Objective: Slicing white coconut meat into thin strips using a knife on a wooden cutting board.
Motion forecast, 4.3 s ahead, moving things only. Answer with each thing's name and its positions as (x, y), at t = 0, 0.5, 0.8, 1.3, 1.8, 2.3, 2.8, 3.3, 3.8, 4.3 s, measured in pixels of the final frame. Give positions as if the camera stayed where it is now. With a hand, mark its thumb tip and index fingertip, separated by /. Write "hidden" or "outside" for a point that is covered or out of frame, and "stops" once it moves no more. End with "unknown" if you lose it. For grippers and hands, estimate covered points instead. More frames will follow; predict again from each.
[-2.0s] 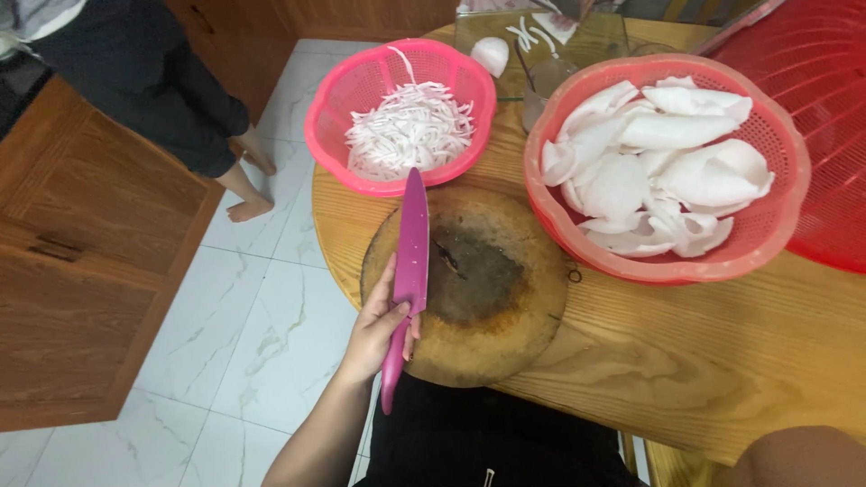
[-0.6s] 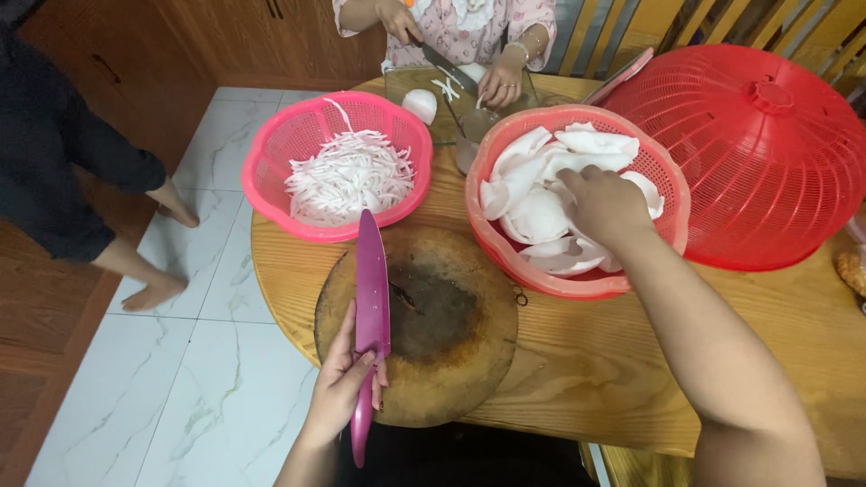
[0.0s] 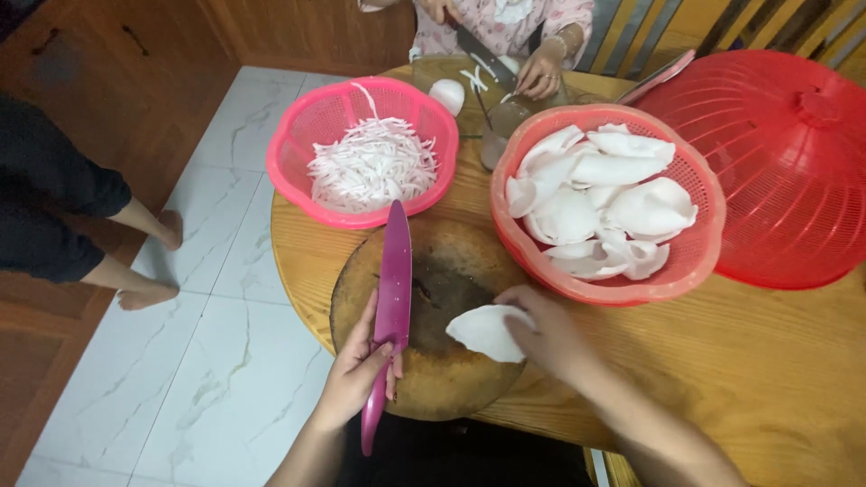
purple kitchen knife: (391, 319) (393, 314) (397, 315) (397, 316) (399, 316) (400, 316) (430, 322) (432, 348) (435, 337) (458, 313)
curved white piece of coconut meat: (490, 331) (481, 323) (482, 336) (479, 337) (481, 345) (482, 337) (475, 331) (470, 336) stops
left hand: (389, 346)/(374, 290) (392, 348)/(377, 289) (394, 349)/(379, 291) (396, 351)/(380, 292) (396, 352)/(383, 293) (398, 352)/(385, 293) (397, 377)/(425, 318) (385, 409)/(425, 353) (389, 396)/(437, 337) (426, 357)/(458, 304)
right hand: (509, 319)/(496, 305) (498, 326)/(505, 293) (503, 328)/(499, 296) (492, 313)/(493, 294) (492, 345)/(488, 332) (488, 373)/(493, 303) (486, 357)/(477, 343) (486, 359)/(480, 346) (490, 359)/(476, 352) (487, 361)/(476, 354)

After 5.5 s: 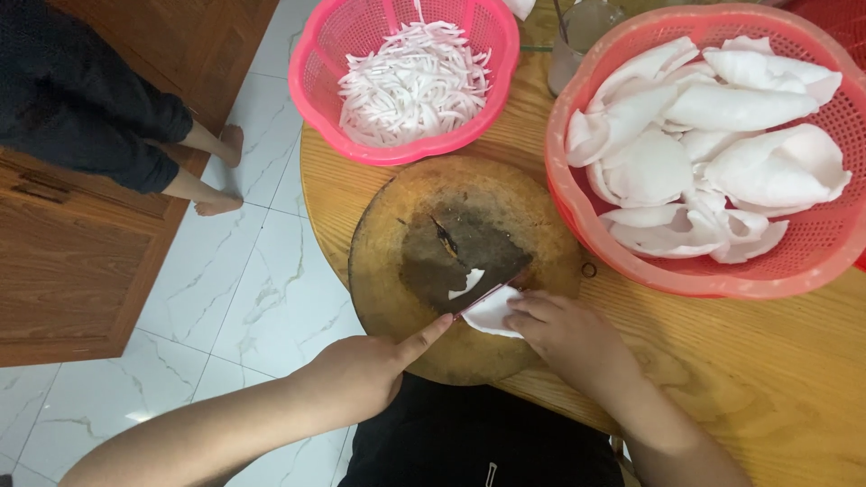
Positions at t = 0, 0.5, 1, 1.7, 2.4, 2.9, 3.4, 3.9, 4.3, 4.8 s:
purple kitchen knife: (449, 319) (451, 314) (454, 310) (452, 311) (445, 311) (439, 316) (438, 317) (448, 304) (466, 290) (447, 312)
left hand: (387, 373)/(450, 318) (385, 366)/(455, 313) (367, 360)/(459, 304) (417, 336)/(458, 288) (399, 359)/(449, 303) (374, 368)/(445, 311) (353, 377)/(441, 314) (385, 355)/(444, 297) (418, 337)/(465, 280) (384, 368)/(454, 305)
right hand: (526, 336)/(510, 325) (529, 336)/(508, 321) (527, 334)/(509, 325) (523, 325)/(507, 317) (516, 324)/(497, 312) (517, 326)/(500, 315) (520, 324)/(499, 313) (517, 321)/(501, 317) (516, 321)/(500, 316) (519, 328)/(500, 315)

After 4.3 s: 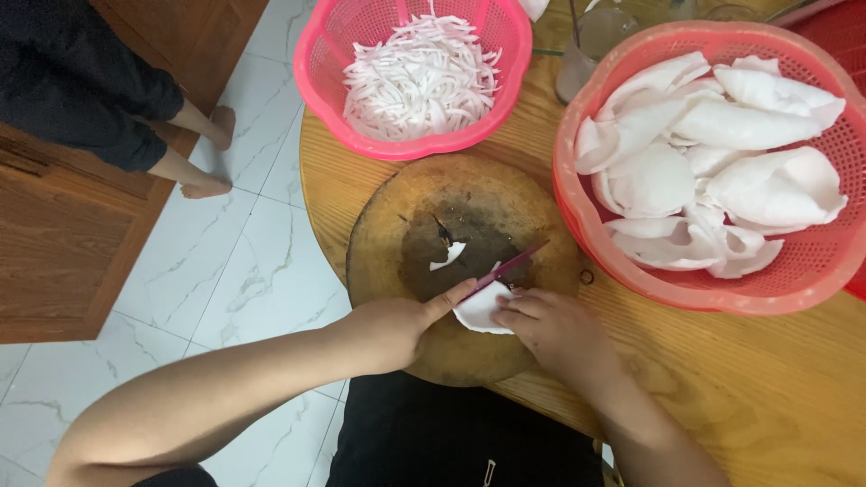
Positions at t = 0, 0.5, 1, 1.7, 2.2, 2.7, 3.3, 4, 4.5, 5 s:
purple kitchen knife: (467, 291) (447, 312) (439, 320) (458, 304) (445, 293) (440, 318) (437, 323) (463, 305) (440, 291) (439, 317)
left hand: (417, 336)/(466, 281) (381, 366)/(454, 305) (370, 373)/(442, 317) (391, 357)/(458, 294) (403, 342)/(445, 283) (376, 373)/(445, 314) (366, 379)/(442, 320) (399, 356)/(460, 295) (392, 352)/(439, 286) (374, 376)/(441, 313)

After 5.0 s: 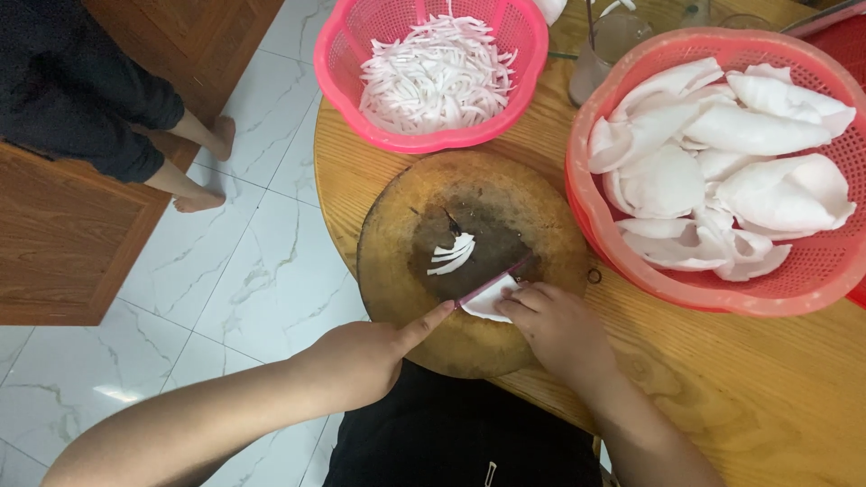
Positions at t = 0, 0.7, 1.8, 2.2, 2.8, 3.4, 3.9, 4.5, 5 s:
purple kitchen knife: (449, 306) (452, 307) (478, 287) (453, 294) (457, 300) (459, 301) (475, 287) (460, 300) (458, 303)
left hand: (384, 360)/(452, 303) (375, 368)/(454, 302) (425, 338)/(480, 277) (422, 327)/(460, 267) (413, 353)/(456, 292) (407, 356)/(465, 285) (437, 336)/(479, 273) (421, 350)/(463, 291) (402, 356)/(469, 290)

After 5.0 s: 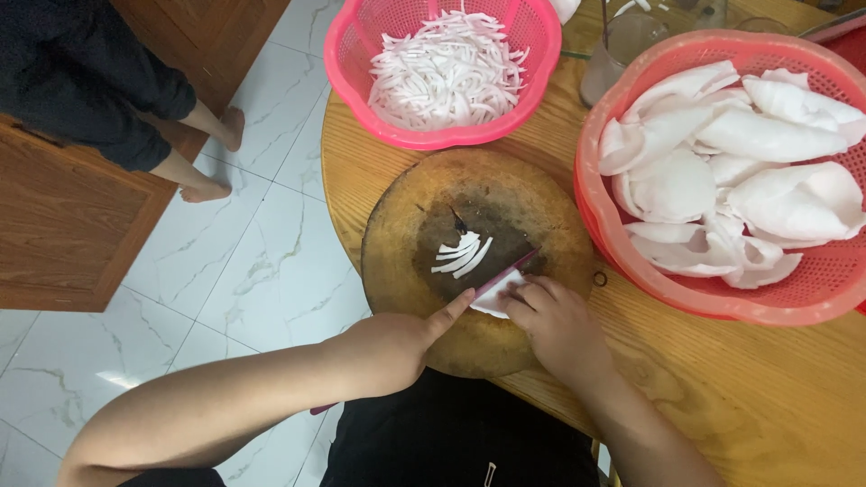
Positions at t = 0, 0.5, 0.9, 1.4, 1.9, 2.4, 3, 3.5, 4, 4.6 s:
purple kitchen knife: (460, 302) (481, 288) (465, 280) (458, 300) (454, 302) (456, 304) (456, 302) (482, 282) (460, 293) (459, 305)
left hand: (403, 352)/(471, 289) (433, 339)/(487, 274) (432, 323)/(468, 266) (415, 351)/(458, 293) (409, 356)/(451, 296) (400, 357)/(462, 297) (400, 356)/(462, 295) (433, 334)/(487, 270) (423, 345)/(463, 280) (410, 358)/(469, 294)

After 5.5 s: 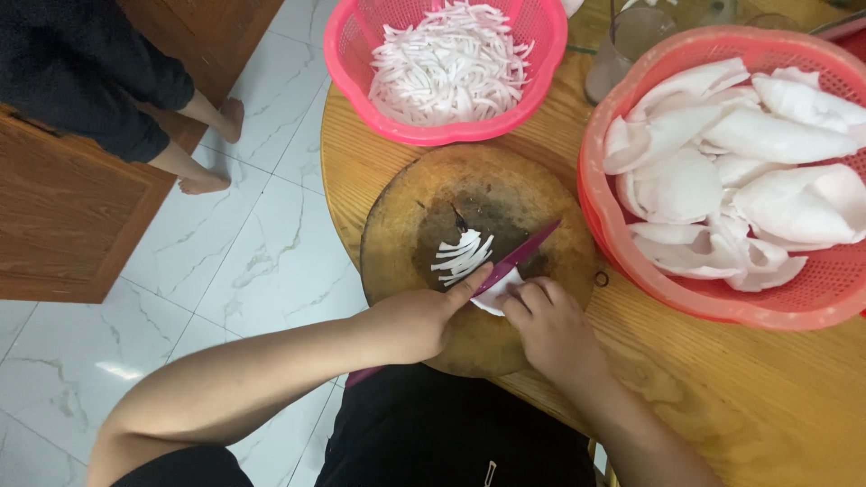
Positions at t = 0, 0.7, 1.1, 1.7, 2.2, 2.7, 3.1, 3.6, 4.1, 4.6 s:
purple kitchen knife: (476, 284) (458, 301) (456, 302) (461, 296) (487, 275) (496, 276) (494, 275) (458, 300) (497, 272) (468, 290)
curved white piece of coconut meat: (498, 294) (496, 293) (495, 293) (496, 292) (505, 287) (514, 282) (515, 276) (493, 290) stops
left hand: (444, 330)/(483, 266) (415, 356)/(457, 293) (414, 355)/(455, 292) (394, 352)/(467, 286) (438, 326)/(493, 263) (447, 327)/(503, 261) (449, 319)/(503, 257) (401, 355)/(469, 288) (461, 315)/(506, 256) (435, 334)/(478, 273)
right hand: (513, 314)/(504, 306) (507, 315)/(491, 304) (511, 313)/(494, 305) (512, 314)/(491, 298) (514, 307)/(501, 300) (522, 301)/(511, 293) (527, 296)/(515, 290) (504, 312)/(489, 294) (502, 315)/(495, 308) (502, 319)/(491, 307)

